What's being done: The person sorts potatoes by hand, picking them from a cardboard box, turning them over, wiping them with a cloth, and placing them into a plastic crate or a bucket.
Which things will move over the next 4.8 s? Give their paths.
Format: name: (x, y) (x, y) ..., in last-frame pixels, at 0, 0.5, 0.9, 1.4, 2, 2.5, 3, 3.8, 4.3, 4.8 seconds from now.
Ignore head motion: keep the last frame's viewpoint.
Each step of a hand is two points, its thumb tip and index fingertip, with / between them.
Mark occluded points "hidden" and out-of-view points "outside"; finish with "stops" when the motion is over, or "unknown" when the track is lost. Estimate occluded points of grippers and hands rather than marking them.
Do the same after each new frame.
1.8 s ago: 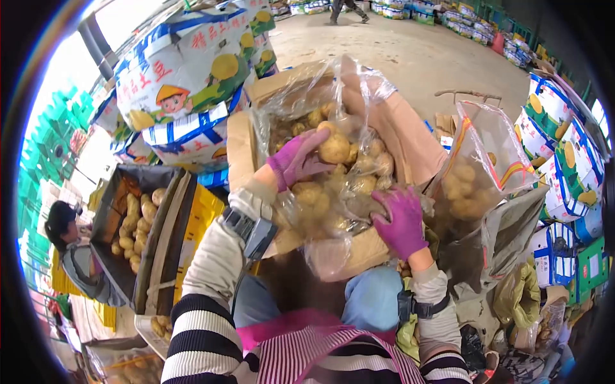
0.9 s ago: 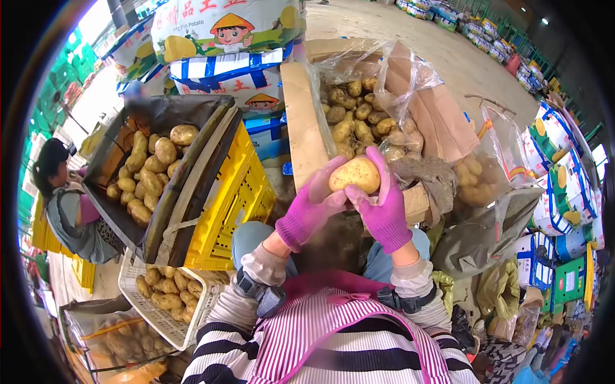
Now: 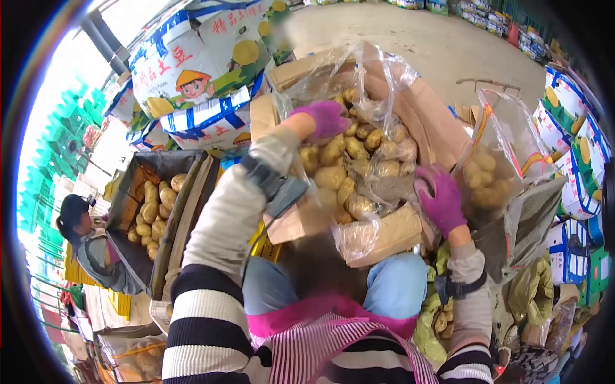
long large potato: hidden hidden (351, 129) (304, 216) (281, 248) (276, 251) (279, 260) hidden hidden hidden
left hand: (347, 127)/(338, 121) (339, 158)/(327, 153) (354, 135)/(352, 128) (287, 221)/(294, 203) (269, 252)/(274, 224) (244, 234)/(276, 229) (257, 263)/(259, 245) (334, 149)/(335, 141) (331, 185)/(333, 175) (343, 167)/(336, 145)
right hand: (418, 187)/(421, 171) (418, 189)/(420, 171) (417, 188)/(420, 170) (297, 249)/(318, 207) (297, 260)/(297, 215) (292, 243)/(299, 213) (291, 238)/(297, 225) (406, 196)/(412, 171) (414, 204)/(420, 176) (415, 204)/(421, 176)

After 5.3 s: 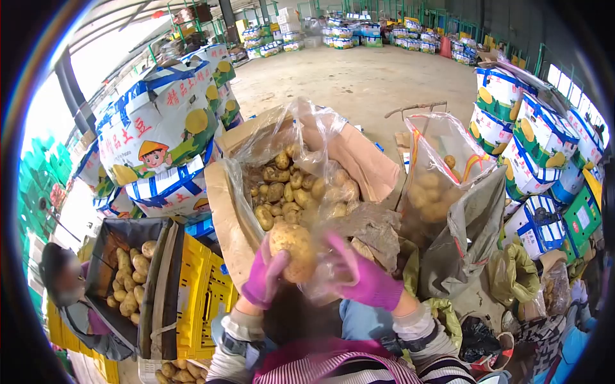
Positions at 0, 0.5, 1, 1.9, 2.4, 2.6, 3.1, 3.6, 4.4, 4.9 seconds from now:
large speckled potato: (292, 252) (272, 280) (268, 283) (251, 289) (252, 287) (251, 290) (249, 294) (270, 296) (425, 333) hidden
gray-brown wiping cloth: (370, 228) (370, 228) (370, 228) (370, 228) (370, 228) (370, 228) (370, 228) (370, 228) (370, 228) (353, 223)
left hand: (286, 253)/(283, 225) (244, 273)/(251, 259) (244, 286)/(247, 268) (221, 294)/(238, 266) (231, 284)/(244, 265) (246, 301)/(244, 267) (221, 285)/(244, 268) (251, 293)/(244, 277) (239, 282)/(248, 272) (278, 267)/(278, 245)
right hand: (327, 285)/(331, 233) (280, 297)/(283, 260) (273, 302)/(278, 266) (260, 306)/(267, 262) (263, 308)/(264, 270) (259, 311)/(260, 269) (258, 304)/(254, 280) (285, 315)/(286, 276) (436, 295)/(442, 287) (343, 235)/(338, 221)

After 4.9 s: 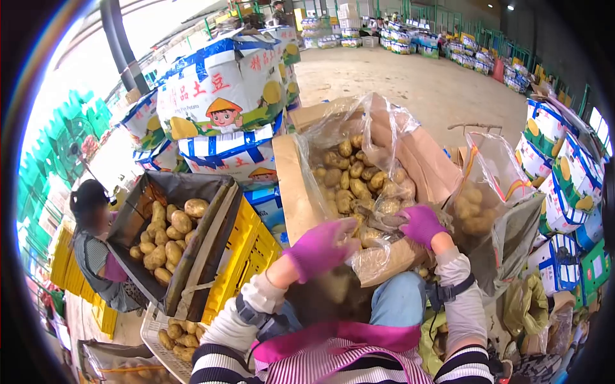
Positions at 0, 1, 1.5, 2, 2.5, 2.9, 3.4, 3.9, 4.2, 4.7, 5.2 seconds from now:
smooth oblong potato: hidden hidden hidden (387, 228) (387, 235) (362, 235) (330, 251) (317, 252) (320, 255) (327, 257) (164, 225)
gray-brown wiping cloth: (408, 219) (423, 217) (421, 215) (434, 214) (438, 222) (417, 227) stops
left hand: (353, 240)/(353, 221) (362, 206)/(361, 203) (366, 242)/(367, 234) (404, 229)/(397, 217) (380, 241)/(394, 227) (356, 233)/(363, 218) (307, 237)/(319, 230) (291, 246)/(300, 236) (298, 251)/(301, 237) (309, 258)/(315, 240) (161, 237)/(180, 219)
right hand: (401, 226)/(398, 213) (436, 213)/(436, 194) (437, 213)/(437, 196) (453, 205)/(456, 186) (397, 245)/(398, 209) (382, 254)/(382, 217) (331, 248)/(334, 229) (319, 271)/(331, 228) (320, 277)/(333, 231) (325, 277)/(344, 225) (376, 245)/(377, 213)

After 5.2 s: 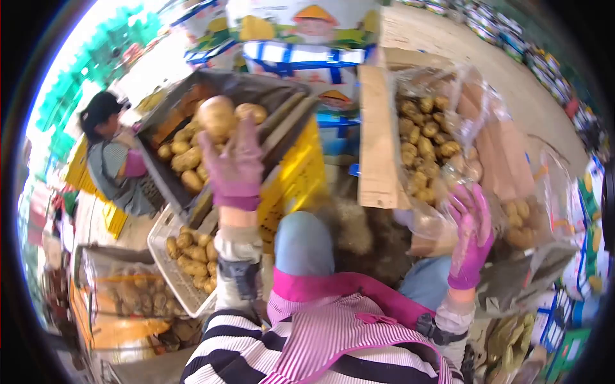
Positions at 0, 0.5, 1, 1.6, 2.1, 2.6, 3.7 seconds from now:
large oblong potato: hidden hidden hidden (453, 147) (428, 180) (397, 196) (224, 124)
left hand: (210, 132)/(240, 116) (457, 165)/(446, 148) (409, 180)/(407, 175) (449, 149)/(449, 122) (428, 197)/(420, 147) (371, 189)/(380, 171) (226, 141)/(245, 122)
right hand: (472, 217)/(474, 184) (481, 214)/(488, 198) (481, 217)/(491, 200) (479, 218)/(490, 197) (445, 196)/(442, 168) (415, 192)/(423, 171) (470, 203)/(466, 183)

